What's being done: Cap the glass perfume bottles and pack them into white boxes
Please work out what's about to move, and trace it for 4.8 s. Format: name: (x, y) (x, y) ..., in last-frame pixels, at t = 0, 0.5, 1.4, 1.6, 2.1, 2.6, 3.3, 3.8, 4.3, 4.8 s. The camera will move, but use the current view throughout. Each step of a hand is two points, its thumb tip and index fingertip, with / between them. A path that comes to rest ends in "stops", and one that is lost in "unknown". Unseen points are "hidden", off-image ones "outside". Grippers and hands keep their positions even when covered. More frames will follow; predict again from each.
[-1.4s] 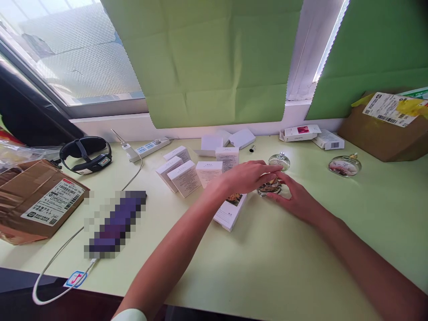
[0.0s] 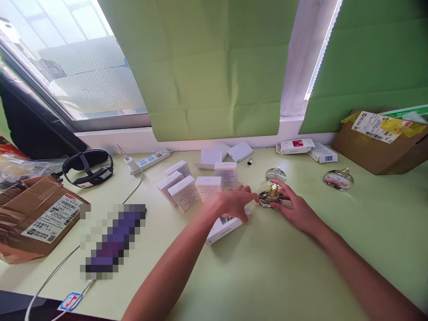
white printed perfume box: (224, 227) (232, 219) (227, 203) (229, 205) (228, 207) (238, 210) (239, 215) stops
white cardboard box insert: (241, 152) (241, 152) (235, 154) (240, 152) (237, 154) (259, 136) (260, 155) (271, 177) (269, 177) (260, 173)
left hand: (246, 222)/(259, 205) (238, 205)/(268, 183) (246, 200)/(272, 192) (237, 193)/(260, 186) (241, 196)/(253, 191) (245, 193)/(254, 193) (261, 175)/(254, 164) (258, 178)/(253, 167) (256, 169)/(251, 148) (258, 168)/(253, 139)
right hand: (272, 202)/(272, 181) (298, 185)/(298, 168) (243, 161)/(229, 150) (243, 150)/(236, 145) (246, 163)/(232, 150) (268, 136)/(272, 138) (277, 164)/(281, 163) (281, 164)/(266, 162) (269, 165)/(252, 163) (259, 171)/(247, 156)

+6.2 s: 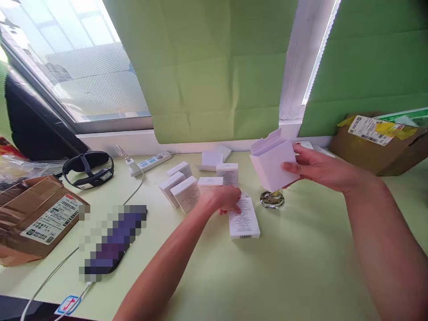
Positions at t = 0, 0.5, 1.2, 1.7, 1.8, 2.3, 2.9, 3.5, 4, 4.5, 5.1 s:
white printed perfume box: (244, 218) (246, 216) (247, 216) (245, 214) (244, 213) (243, 210) (241, 210) (243, 209) stops
white cardboard box insert: (275, 162) (266, 190) (243, 174) (237, 182) (237, 183) (235, 180) (238, 185) (244, 191) (243, 193) stops
left hand: (239, 211)/(235, 208) (245, 210)/(248, 206) (246, 213)/(235, 195) (244, 209)/(231, 192) (243, 208)/(231, 191) (239, 204)/(229, 189) (236, 201)/(228, 187) (238, 204)/(230, 190) stops
right hand: (284, 167)/(272, 148) (284, 198)/(258, 173) (253, 188)/(248, 173) (250, 195)/(243, 177) (248, 196)/(243, 181) (244, 195)/(239, 176) (246, 199)/(240, 187) (252, 195)/(246, 189) (244, 193)/(246, 199) (245, 193)/(246, 202) (245, 193)/(248, 201)

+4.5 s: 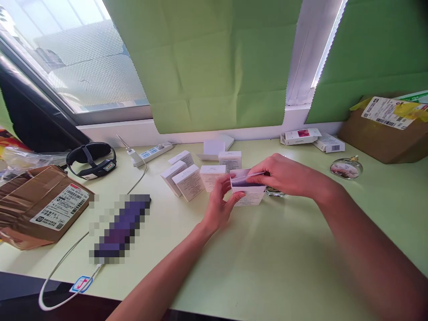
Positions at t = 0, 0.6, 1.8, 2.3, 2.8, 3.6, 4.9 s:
round glass perfume bottle with gold cap: (276, 192) (276, 192) (276, 192) (277, 185) (269, 184) (250, 181) (249, 183)
left hand: (243, 194)/(234, 177) (242, 193)/(235, 178) (235, 190)/(236, 182) (236, 190)/(238, 178) (237, 191)/(240, 178) (243, 194)/(241, 178) (241, 191)/(240, 178)
right hand: (249, 180)/(250, 189) (249, 181)/(252, 189) (266, 156)/(268, 156) (280, 192)/(278, 185) unknown

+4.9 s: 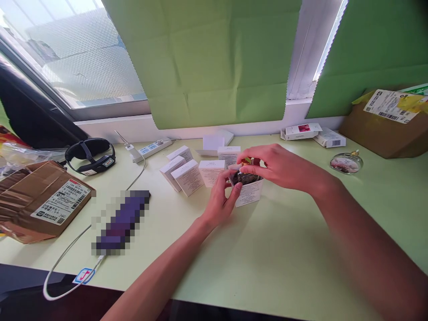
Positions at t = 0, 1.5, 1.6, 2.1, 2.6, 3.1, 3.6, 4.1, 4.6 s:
left hand: (240, 186)/(239, 173) (239, 186)/(239, 171) (239, 186)/(239, 171) (239, 186)/(238, 172) (238, 188)/(241, 173) (238, 187)/(238, 175) (239, 186)/(240, 178) (244, 189)/(249, 177) (242, 189)/(246, 179)
right hand: (242, 169)/(240, 170) (242, 174)/(244, 177) (243, 174)/(245, 177) (240, 178)/(241, 180) (243, 175)/(246, 170) (248, 182)/(248, 176) (244, 181)/(242, 177) (247, 177)/(243, 175) (262, 175)/(248, 172)

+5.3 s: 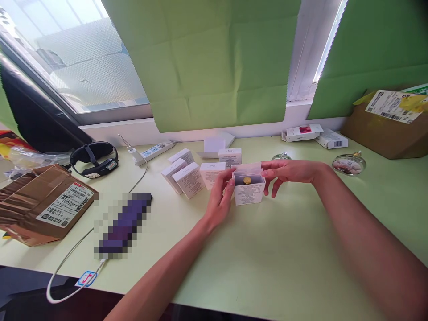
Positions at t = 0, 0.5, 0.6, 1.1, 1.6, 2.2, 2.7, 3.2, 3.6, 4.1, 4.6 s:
left hand: (232, 182)/(235, 170) (238, 187)/(236, 176) (237, 186)/(239, 175) (237, 184)/(240, 168) (233, 180)/(239, 169) (234, 181)/(239, 178) (235, 180)/(239, 180) (235, 180)/(235, 181) (236, 182)/(243, 179) (238, 182)/(247, 181) (238, 184)/(247, 182)
right hand: (262, 176)/(247, 176) (264, 178)/(251, 178) (265, 179)/(251, 178) (260, 178)/(246, 178) (257, 183)/(245, 180) (259, 178)/(246, 176) (257, 181)/(247, 179) (254, 181)/(243, 178) (255, 183)/(244, 178) (254, 185)/(242, 177) (253, 181)/(243, 178)

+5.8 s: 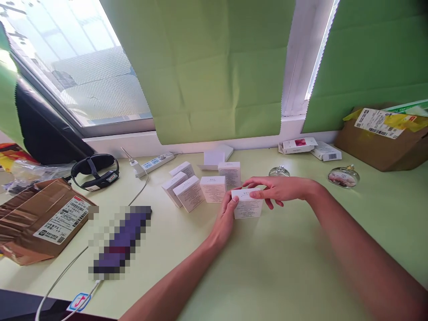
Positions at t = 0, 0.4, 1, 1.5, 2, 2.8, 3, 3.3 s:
white printed perfume box: (247, 203) (247, 204) (247, 203) (257, 183) (250, 155) (241, 159) stops
left hand: (236, 196)/(242, 190) (237, 197)/(244, 192) (235, 197)/(240, 195) (242, 201)/(242, 190) (245, 203)/(243, 192) stops
right hand: (251, 195)/(242, 189) (252, 200)/(243, 194) (251, 197)/(247, 190) (263, 185)/(260, 179) (250, 155)/(250, 150) unknown

